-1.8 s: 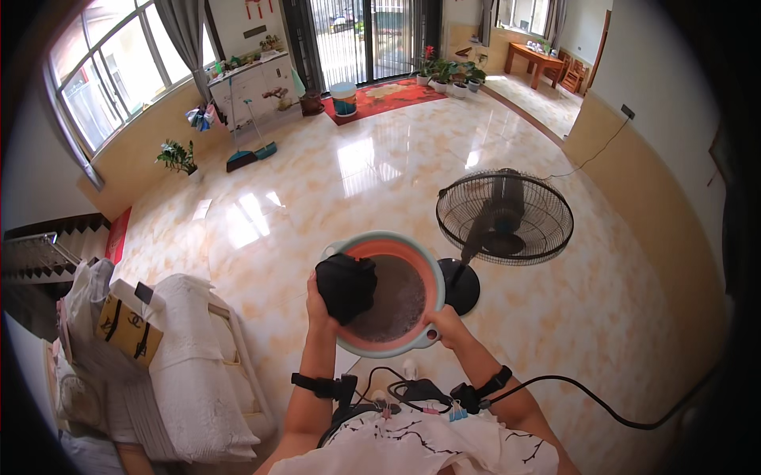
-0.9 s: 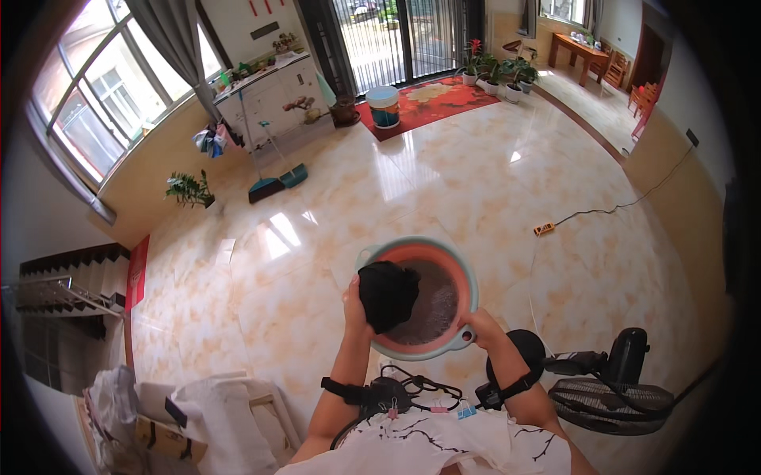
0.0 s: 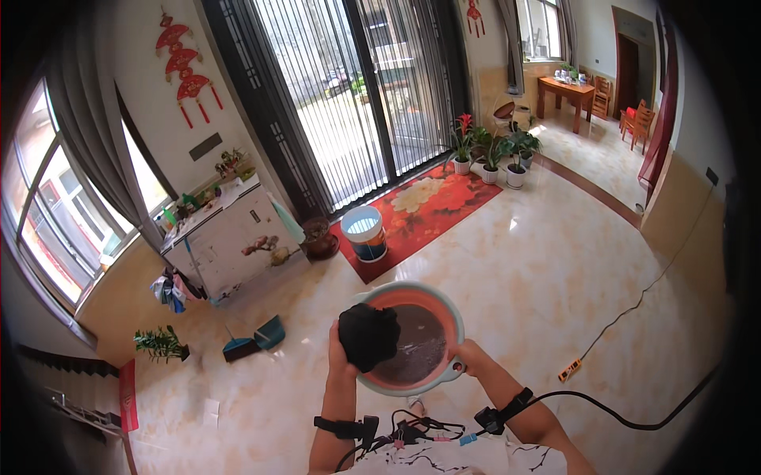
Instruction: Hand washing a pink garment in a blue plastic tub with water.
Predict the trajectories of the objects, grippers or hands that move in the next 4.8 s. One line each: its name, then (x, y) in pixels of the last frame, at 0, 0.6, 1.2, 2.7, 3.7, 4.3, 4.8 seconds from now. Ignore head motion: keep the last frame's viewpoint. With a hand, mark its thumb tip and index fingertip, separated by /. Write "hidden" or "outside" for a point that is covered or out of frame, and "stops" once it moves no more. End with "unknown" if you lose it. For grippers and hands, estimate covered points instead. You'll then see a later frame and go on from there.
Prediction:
pink and light blue basin: (404, 338) (429, 193) (415, 149) (414, 127) (431, 122) (410, 120) (390, 124)
black garment: (367, 335) (401, 182) (375, 124) (389, 100) (387, 112) (351, 128) (351, 138)
black barred folding screen door: (410, 83) (410, 83) (410, 83) (393, 64) (425, 78) stops
black barred folding screen door: (331, 101) (331, 101) (331, 101) (331, 101) (321, 96) (296, 125) (275, 132)
left hand: (336, 320)/(361, 312) (382, 173)/(397, 171) (360, 121)/(371, 115) (391, 93)/(383, 94) (387, 108)/(381, 111) (348, 125)/(343, 126) (349, 132)/(346, 138)
right hand: (447, 353)/(446, 352) (461, 219)/(461, 217) (438, 155)/(439, 155) (429, 129)/(429, 129) (446, 121)/(445, 122) (426, 118)/(425, 120) (406, 120)/(405, 121)

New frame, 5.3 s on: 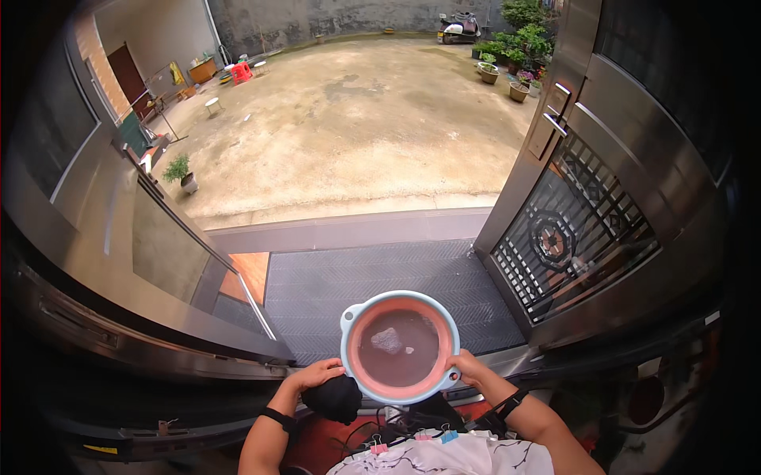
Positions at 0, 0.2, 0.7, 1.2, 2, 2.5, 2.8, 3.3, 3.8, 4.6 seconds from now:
pink and light blue basin: (400, 347) (359, 342) (347, 180) (327, 222) (282, 219) (340, 424) outside outside outside hidden
black garment: (334, 398) (310, 398) (313, 180) (238, 340) (269, 439) outside outside hidden outside hidden
left hand: (344, 369)/(349, 369) (309, 371)/(314, 372) (291, 150)/(299, 151) (197, 329)/(211, 323) (219, 453)/(229, 440) outside unknown
right hand: (446, 366)/(442, 361) (404, 347)/(400, 345) (377, 197)/(367, 202) (360, 224)/(357, 226) (317, 229)/(312, 235) (355, 397)/(355, 395) outside outside outside unknown

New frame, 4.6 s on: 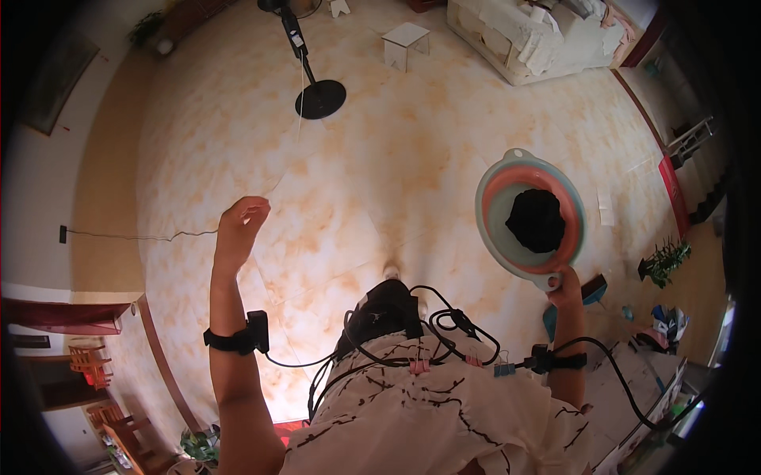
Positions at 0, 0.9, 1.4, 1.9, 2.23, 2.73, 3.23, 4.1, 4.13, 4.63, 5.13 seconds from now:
pink and light blue basin: (530, 218) (482, 47) (444, 2) outside outside outside outside outside outside outside outside
black garment: (535, 221) (486, 52) (448, 6) outside outside outside outside outside outside outside outside
left hand: (264, 210)/(266, 206) (379, 24)/(377, 25) outside outside outside outside outside outside outside outside outside
right hand: (553, 269)/(556, 264) (507, 62)/(505, 63) (465, 9)/(465, 9) outside outside outside outside outside outside outside outside

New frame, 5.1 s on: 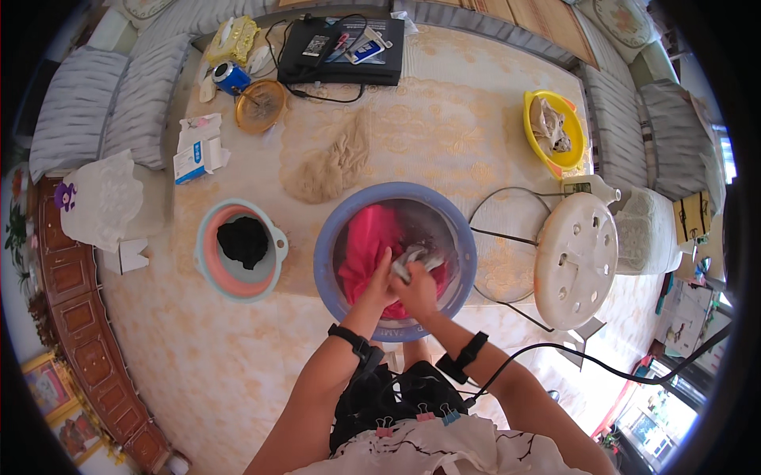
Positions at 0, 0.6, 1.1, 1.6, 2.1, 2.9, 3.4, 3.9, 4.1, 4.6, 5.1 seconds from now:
pink garment: (371, 252) (371, 252) (371, 252) (383, 269) (383, 276) (384, 273) (384, 272) (387, 277) (390, 271) (404, 256) (402, 252)
small grey cloth: (413, 260) (404, 263) (407, 250) (431, 251) (429, 260) (422, 267) (410, 261) (442, 280) (455, 282) (432, 267) (415, 257)
left hand: (389, 252)/(409, 259) (393, 245)/(403, 250) (391, 258)/(387, 239) (371, 258)/(370, 250) (344, 266)/(357, 249) (359, 268)/(363, 254) (356, 268)/(364, 260) (342, 299)/(339, 267) (340, 294)/(335, 262) (389, 269)/(384, 244) (376, 262)/(371, 245)
right hand: (394, 277)/(404, 273) (403, 253)/(407, 261) (418, 256)/(415, 240) (425, 251)/(432, 244) (430, 253)/(422, 250) (419, 243)/(415, 250) (389, 255)/(394, 267) (418, 280)/(418, 268) (429, 282)/(429, 269) (403, 273)/(406, 256) (410, 265)/(409, 251)

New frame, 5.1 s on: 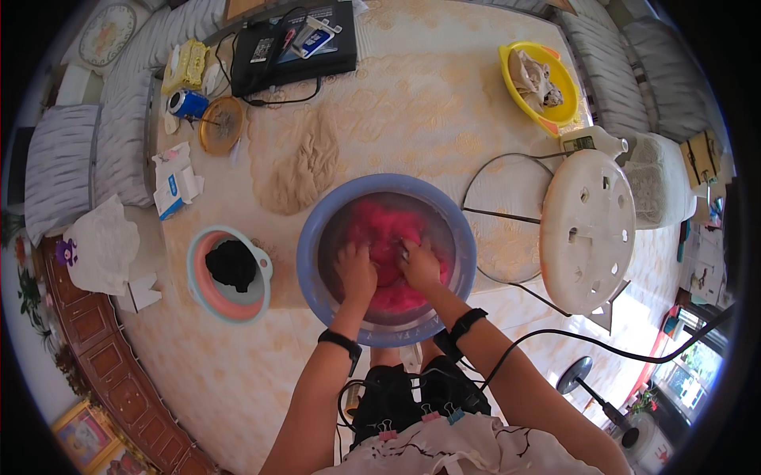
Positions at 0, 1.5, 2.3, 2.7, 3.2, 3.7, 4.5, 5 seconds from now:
pink garment: (388, 249) (380, 282) (370, 273) (378, 269) stops
small grey cloth: (404, 252) (418, 251) (408, 254) (413, 224) (406, 235) (400, 235) (391, 235) (379, 251)
left hand: (368, 261)/(360, 244) (354, 269)/(339, 258) (360, 269)/(352, 256) (408, 237)/(405, 228) (385, 229)/(389, 225) (382, 232)/(394, 244) (380, 235)/(381, 232) (368, 236)/(376, 240)
right hand: (404, 259)/(402, 244) (402, 258)/(409, 255) (400, 245)/(403, 237) (417, 229)/(425, 214) (391, 259)/(401, 256) (384, 253)/(393, 255) (411, 235)/(416, 228) (359, 262)/(365, 264)

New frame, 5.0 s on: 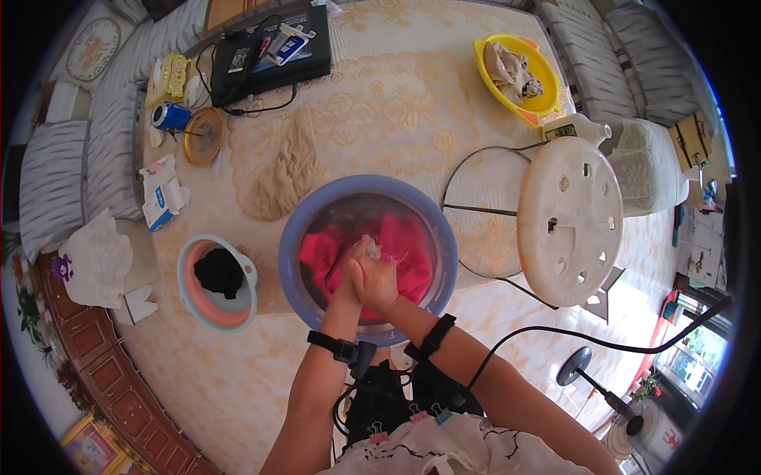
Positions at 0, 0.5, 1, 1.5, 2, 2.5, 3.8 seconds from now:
small grey cloth: (372, 251) (381, 222) (374, 248) (383, 256) (374, 242) (372, 251) (392, 254)
left hand: (362, 236)/(370, 239) (364, 224)/(363, 220) (361, 221)/(369, 226) (358, 230)/(374, 235) (365, 243)/(359, 239) (357, 231)/(368, 240) (385, 261)/(379, 249)
right hand: (351, 261)/(357, 263) (397, 244)/(397, 232) (351, 281)/(356, 277) (397, 223)/(402, 228) (401, 236)/(401, 224) (349, 265)/(360, 273) (389, 234)/(382, 236)

